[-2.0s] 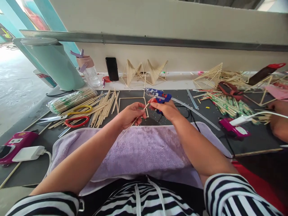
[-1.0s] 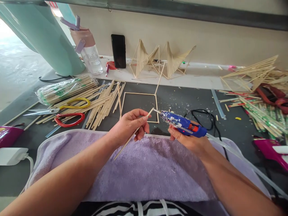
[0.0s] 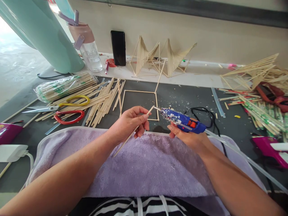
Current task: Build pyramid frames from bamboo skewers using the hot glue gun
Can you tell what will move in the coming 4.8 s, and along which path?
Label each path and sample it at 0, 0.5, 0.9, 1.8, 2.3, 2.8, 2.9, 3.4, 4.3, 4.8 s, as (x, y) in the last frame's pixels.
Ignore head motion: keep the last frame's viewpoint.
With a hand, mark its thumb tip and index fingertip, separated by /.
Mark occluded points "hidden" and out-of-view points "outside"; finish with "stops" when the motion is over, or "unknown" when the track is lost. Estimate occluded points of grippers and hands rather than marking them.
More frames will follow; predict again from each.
left hand: (150, 115)/(149, 116) (150, 114)/(149, 116) (151, 115)/(148, 116) (152, 117)/(150, 118) (151, 115)/(150, 118) (151, 117)/(151, 119) stops
right hand: (167, 125)/(171, 130) (168, 125)/(172, 127) (166, 128)/(172, 128) (168, 124)/(174, 127) (168, 125)/(173, 126) (168, 125)/(173, 128) (169, 125)/(174, 129) (173, 124)/(181, 132) (171, 125)/(174, 127) (170, 124)/(174, 126)

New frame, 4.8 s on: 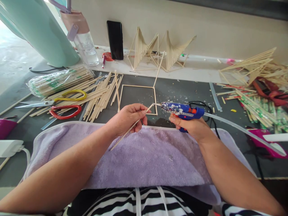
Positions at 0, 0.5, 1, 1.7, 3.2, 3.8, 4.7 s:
blue hot glue gun: (184, 111) (185, 110) (184, 108) (186, 103) (178, 104) stops
bamboo skewer: (132, 127) (132, 126) (133, 124) (139, 101) (141, 97) stops
left hand: (150, 112)/(150, 114) (150, 112)/(150, 114) (147, 108)/(149, 108) (150, 108)/(153, 104) (156, 108)/(152, 107) (155, 108)/(152, 108) (155, 110)/(152, 109)
right hand: (168, 117)/(172, 119) (168, 117)/(173, 121) (169, 113)/(175, 117) (173, 107)/(177, 112) (165, 110)/(165, 110) (163, 111)/(164, 110) (163, 112)/(163, 111)

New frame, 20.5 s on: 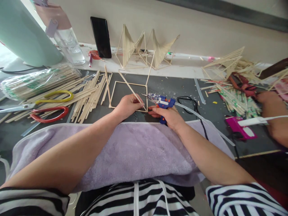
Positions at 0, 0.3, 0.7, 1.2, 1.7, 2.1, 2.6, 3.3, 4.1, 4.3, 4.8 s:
blue hot glue gun: (163, 101) (163, 102) (163, 101) (163, 102) (163, 102) (163, 101) (163, 102) (170, 108) (166, 111) stops
right hand: (151, 108)/(151, 107) (152, 108)/(151, 107) (151, 108)/(151, 108) (152, 108)/(151, 108) (152, 108)/(151, 108) (152, 109)/(151, 107) (152, 108)/(151, 108) (163, 116)/(165, 115) (159, 119)/(162, 117) stops

